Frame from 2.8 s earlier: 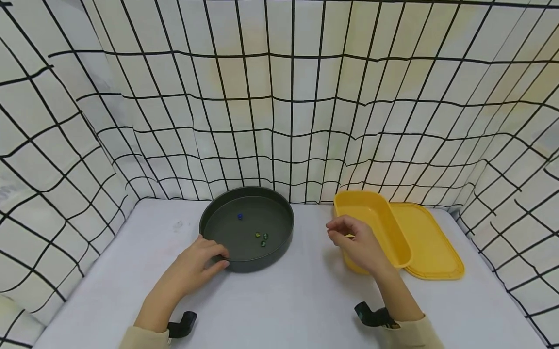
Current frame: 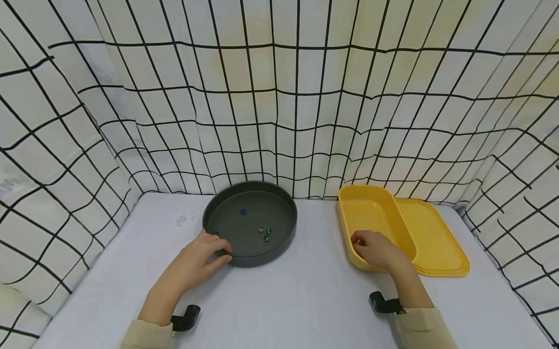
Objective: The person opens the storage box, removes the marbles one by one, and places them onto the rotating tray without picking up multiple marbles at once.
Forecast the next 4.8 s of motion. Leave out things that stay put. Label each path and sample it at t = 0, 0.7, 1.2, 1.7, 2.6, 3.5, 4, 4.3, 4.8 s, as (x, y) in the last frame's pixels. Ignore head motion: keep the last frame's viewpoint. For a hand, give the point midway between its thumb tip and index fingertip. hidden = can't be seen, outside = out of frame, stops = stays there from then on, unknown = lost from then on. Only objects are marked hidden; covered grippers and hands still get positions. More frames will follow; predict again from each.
dark green glass marble: hidden hidden hidden hidden (346, 224) (339, 227) (322, 219) (306, 207) (285, 214)
right hand: (341, 245) (342, 244) (341, 241) (340, 232) (336, 220) (330, 224) (313, 217) (298, 205) (277, 211)

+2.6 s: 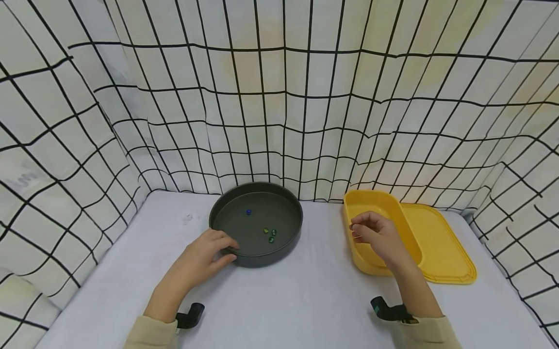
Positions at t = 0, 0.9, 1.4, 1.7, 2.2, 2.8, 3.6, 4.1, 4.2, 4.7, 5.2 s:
dark green glass marble: (352, 227) (345, 231) (327, 224) (312, 212) (292, 217) (277, 232) hidden hidden hidden hidden hidden
right hand: (342, 223) (336, 226) (319, 219) (305, 207) (283, 213) (265, 228) (260, 234) (257, 242) (256, 244) (253, 248) (252, 249)

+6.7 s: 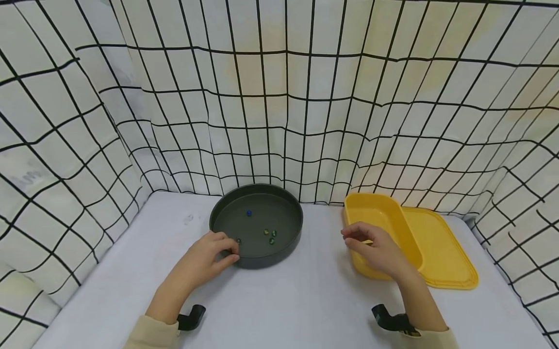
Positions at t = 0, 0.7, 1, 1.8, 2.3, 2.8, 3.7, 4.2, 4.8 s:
right hand: (332, 237) (346, 249) (349, 255) (350, 258) (353, 262) (353, 262) (351, 259) (352, 255) (353, 240)

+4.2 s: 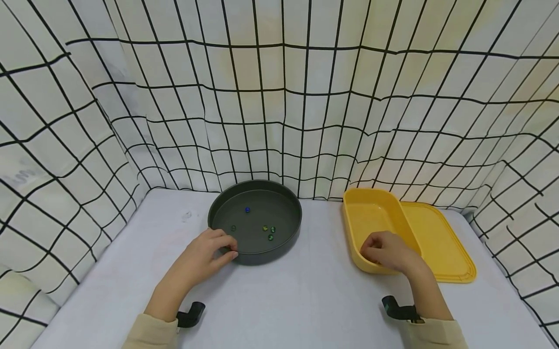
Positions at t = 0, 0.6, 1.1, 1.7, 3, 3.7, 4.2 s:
right hand: (351, 250) (352, 236) (351, 234) (349, 234) stops

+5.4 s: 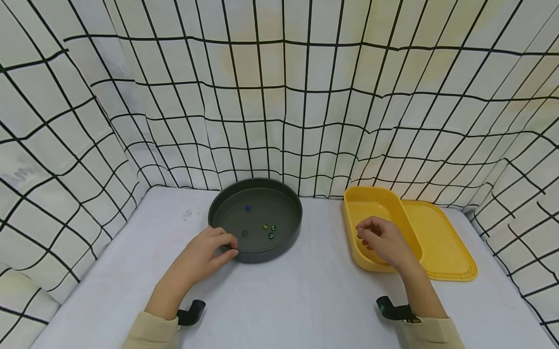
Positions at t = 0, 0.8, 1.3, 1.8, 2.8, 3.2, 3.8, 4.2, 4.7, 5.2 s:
green glass marble: hidden (363, 242) (362, 242) (359, 242) (335, 236) (309, 234) (273, 230) (250, 228) (221, 225) (221, 225)
right hand: (346, 231) (347, 234) (346, 233) (345, 235) (320, 226) (295, 224) (254, 231) (246, 242) (250, 236) (308, 222)

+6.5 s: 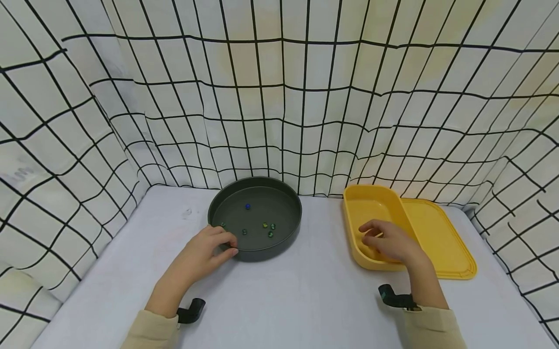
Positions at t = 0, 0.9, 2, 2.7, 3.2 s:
right hand: (349, 236) (349, 249) (349, 250) (348, 242) (351, 227)

